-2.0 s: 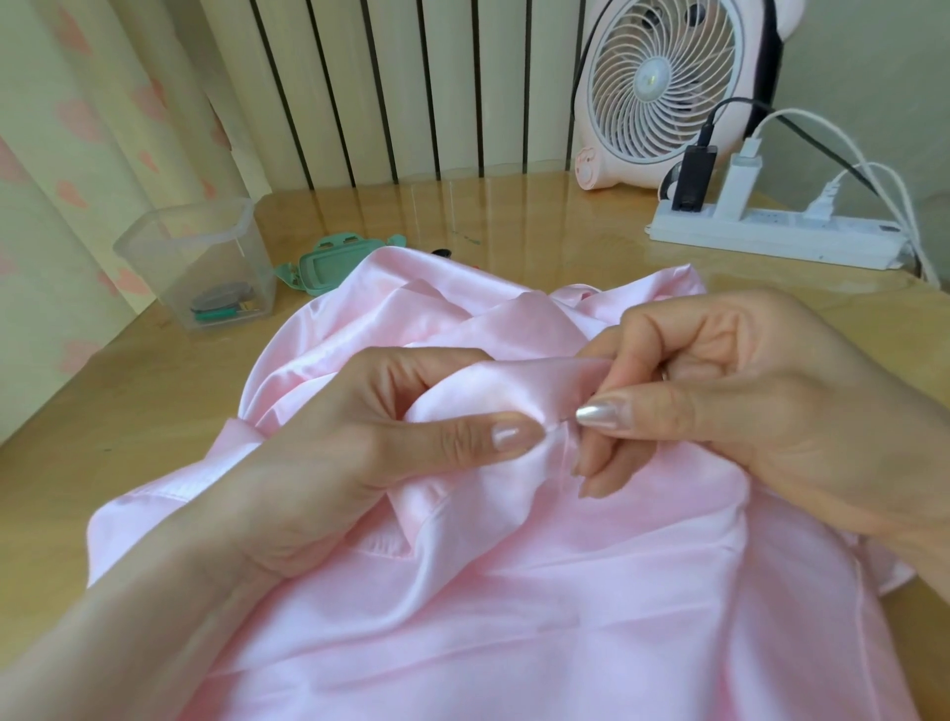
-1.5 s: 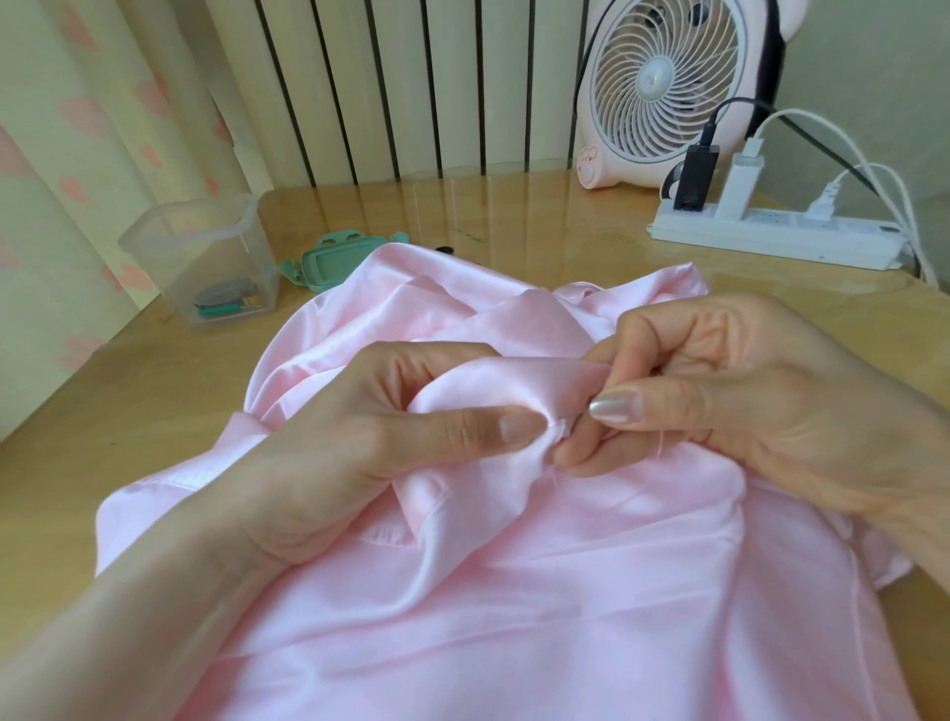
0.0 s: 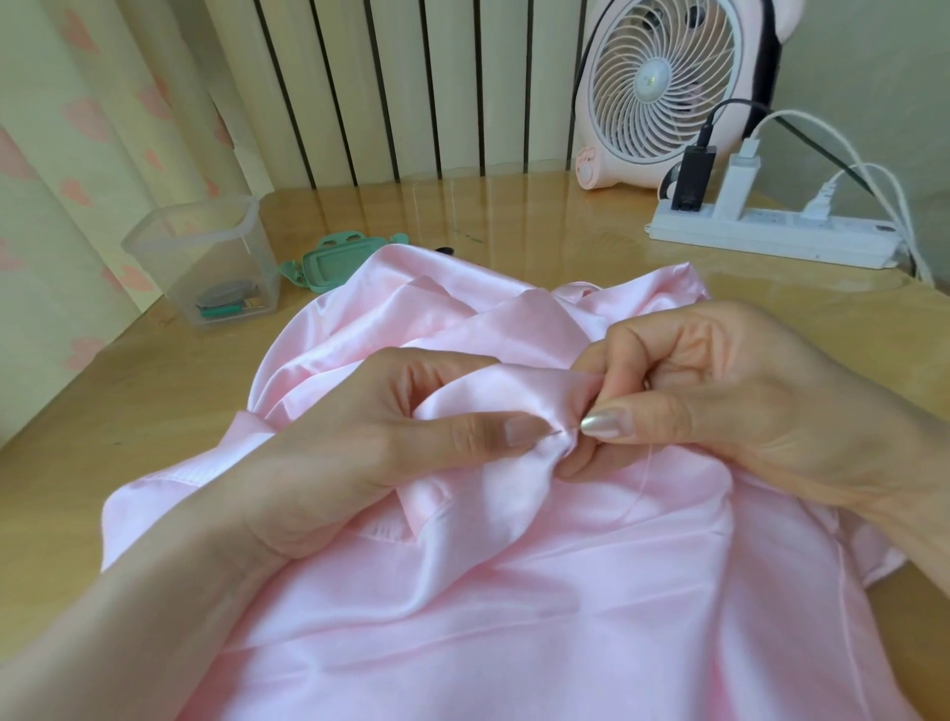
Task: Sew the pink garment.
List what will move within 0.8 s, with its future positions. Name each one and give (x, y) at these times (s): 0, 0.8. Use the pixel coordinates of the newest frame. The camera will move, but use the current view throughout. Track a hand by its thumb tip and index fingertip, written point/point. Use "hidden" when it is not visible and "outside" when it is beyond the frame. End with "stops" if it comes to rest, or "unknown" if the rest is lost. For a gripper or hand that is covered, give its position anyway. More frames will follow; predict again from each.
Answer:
left hand: (525, 442)/(531, 441) (566, 440)/(515, 455)
right hand: (603, 450)/(604, 446) (557, 447)/(586, 451)

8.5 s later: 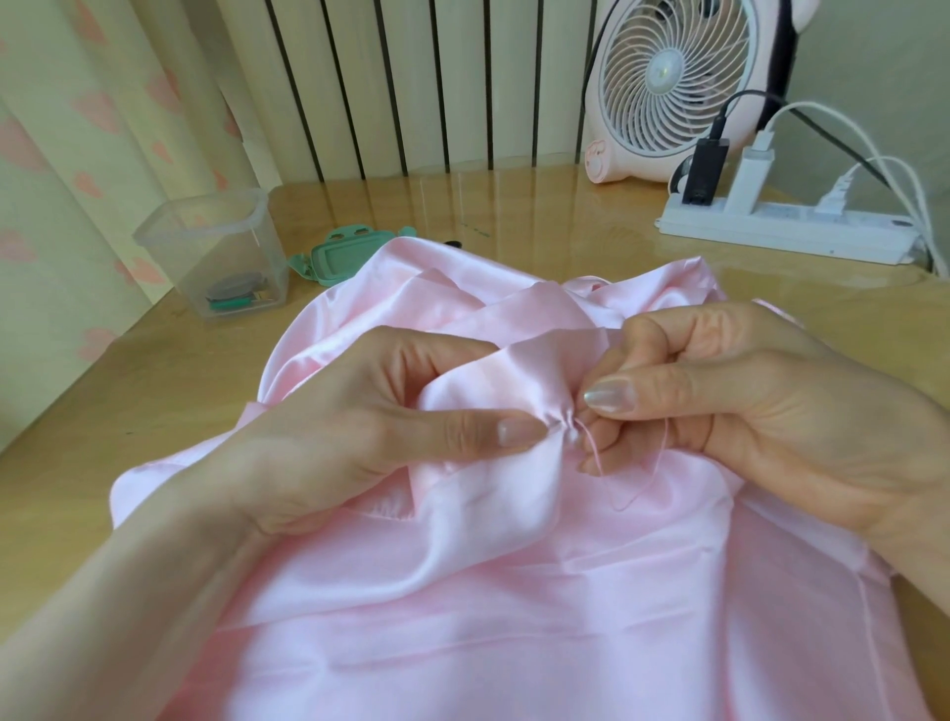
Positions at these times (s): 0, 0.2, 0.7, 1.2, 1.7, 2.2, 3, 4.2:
pink satin garment: hidden (514, 524) (516, 523) (516, 521) (516, 522) (515, 512) (503, 511) (519, 504)
sewing needle with pink thread: hidden (580, 413) (582, 409) (581, 408) (575, 410) (570, 379) (545, 366) (381, 219)

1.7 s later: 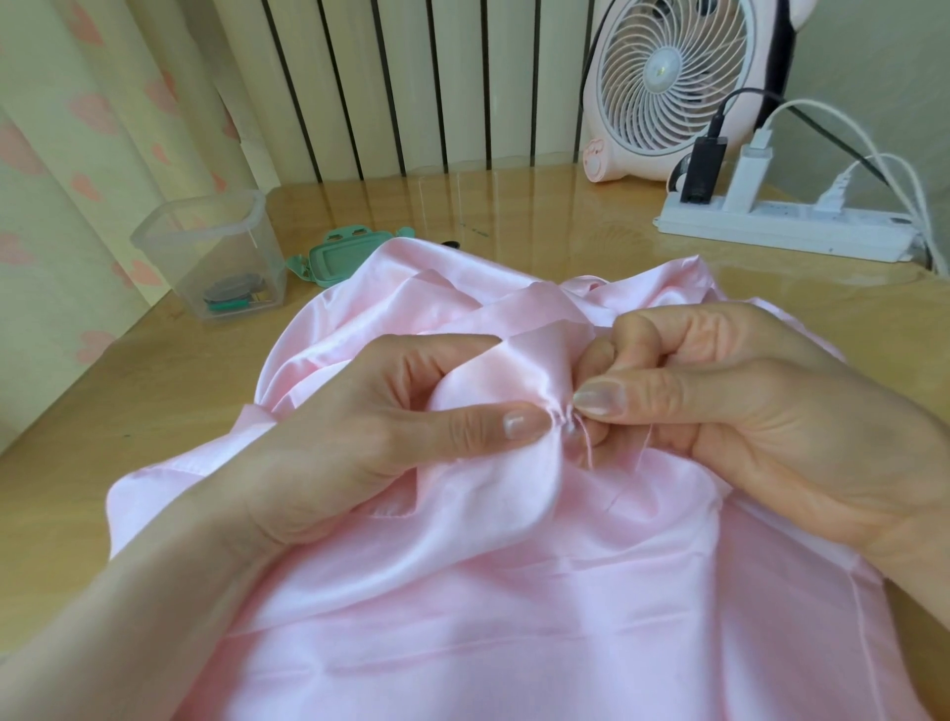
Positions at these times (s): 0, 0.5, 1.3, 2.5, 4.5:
pink satin garment: (512, 523) (510, 514) (498, 514) (515, 506) (530, 509)
sewing needle with pink thread: (572, 410) (565, 380) (539, 367) (373, 220) (405, 252)
left hand: (513, 427)/(539, 398) (563, 385)/(552, 358) (553, 408)/(533, 378) (398, 244)/(411, 282) (411, 259)/(413, 296)
right hand: (569, 399)/(583, 402) (555, 418)/(576, 393) (542, 460)/(569, 405) (619, 369)/(642, 347) (734, 387)/(656, 329)

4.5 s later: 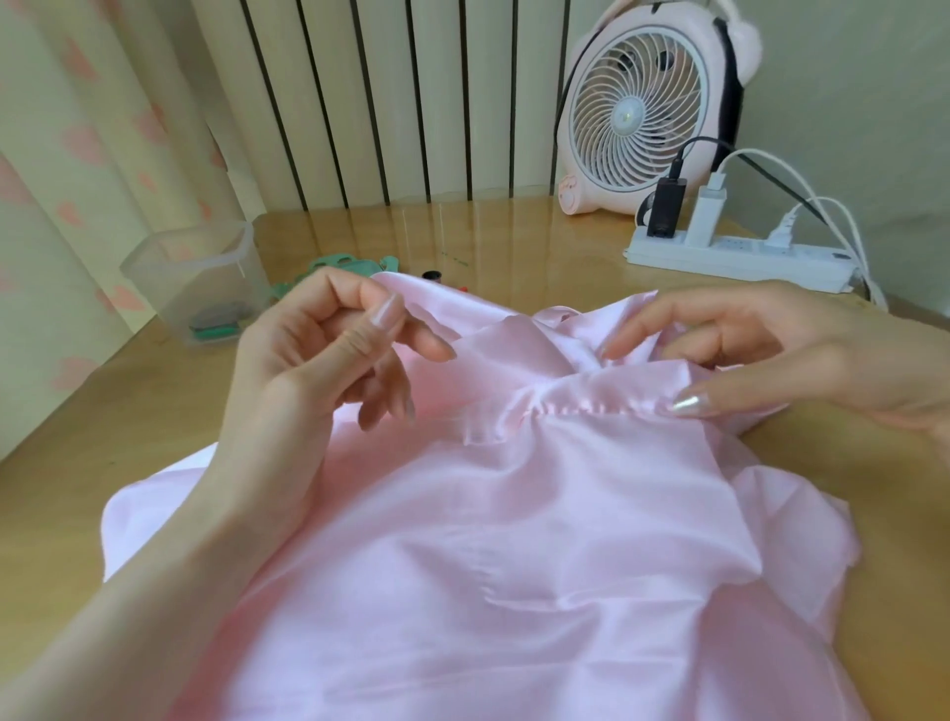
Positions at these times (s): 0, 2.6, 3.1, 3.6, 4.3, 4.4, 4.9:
pink satin garment: (505, 528) (471, 517) (463, 539) (491, 509) (462, 499) (465, 504) (469, 514)
sewing needle with pink thread: (389, 294) (516, 461) (567, 385) (627, 334) (624, 310) (591, 366) (529, 379)
left hand: (395, 301)/(396, 333) (363, 505)/(419, 419) (470, 448)/(520, 407) (479, 455)/(505, 389) (455, 441)/(504, 371) (458, 441)/(517, 355) (480, 473)/(546, 337)
right hand: (682, 413)/(616, 361) (519, 458)/(540, 463) (575, 408)/(585, 410) (632, 334)/(641, 347) (638, 272)/(618, 304) (595, 343)/(580, 370) (535, 445)/(537, 428)

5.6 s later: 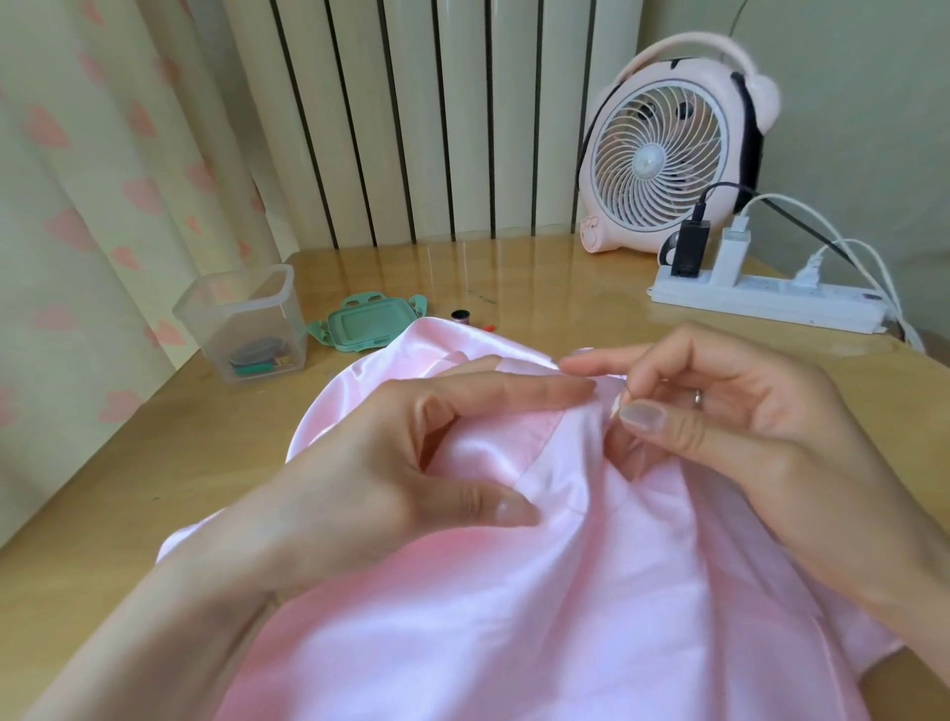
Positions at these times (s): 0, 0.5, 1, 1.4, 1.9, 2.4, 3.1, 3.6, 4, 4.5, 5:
pink satin garment: (527, 562) (555, 585) (551, 576) (537, 581) (541, 595) (545, 598) (542, 597) (543, 592) stops
sewing needle with pink thread: (619, 404) (642, 381) (647, 413) (587, 457) (606, 464) (608, 461) (585, 468) (592, 466) (591, 471) (598, 459) (606, 459)
left hand: (552, 518)/(597, 383) (589, 573)/(644, 419) (572, 526)/(612, 415) (577, 550)/(618, 413) (594, 567)/(637, 412) (594, 565)/(635, 414) (599, 564)/(635, 408) (583, 516)/(606, 396) (570, 516)/(602, 409) (588, 520)/(566, 451) (599, 531)/(621, 486)
right hand: (624, 426)/(629, 430) (636, 392)/(650, 390) (622, 412)/(610, 407) (646, 479)/(660, 480) (623, 475)/(648, 452) (631, 465)/(661, 445) (573, 482)/(597, 465) (615, 493)/(612, 465) (612, 482)/(614, 460) (620, 454)/(614, 435) (619, 455)/(627, 439)

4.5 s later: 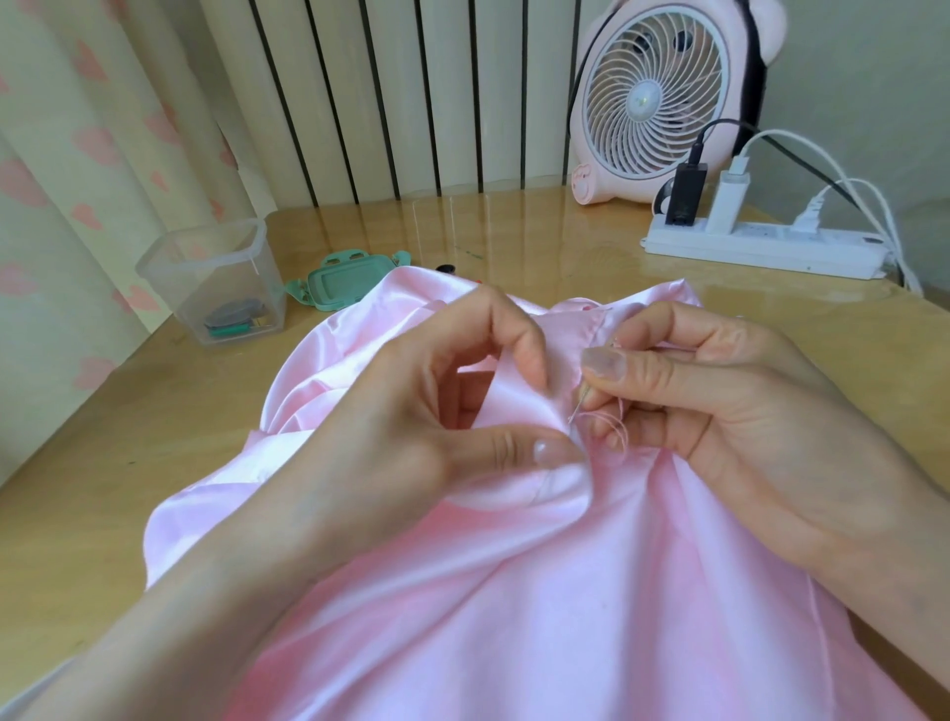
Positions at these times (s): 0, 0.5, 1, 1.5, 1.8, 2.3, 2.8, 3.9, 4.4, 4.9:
sewing needle with pink thread: (582, 398) (590, 398) (588, 402) (589, 400) (589, 402) (602, 410) (595, 407) (578, 417) (589, 420) (590, 423)
left hand: (572, 462)/(548, 392) (583, 473)/(606, 425) (603, 487)/(604, 421) (591, 476)/(603, 414) (583, 472)/(608, 411) (574, 496)/(606, 433) (578, 496)/(592, 430) (583, 486)/(575, 426) (589, 502)/(588, 465) (581, 501)/(596, 457)
right hand: (604, 389)/(600, 374) (604, 393)/(613, 377) (615, 399)/(614, 380) (604, 383)/(617, 367) (611, 399)/(617, 380) (614, 410)/(619, 392) (588, 416)/(624, 391) (572, 430)/(604, 409) (583, 429)/(600, 410) (603, 424)/(614, 421)

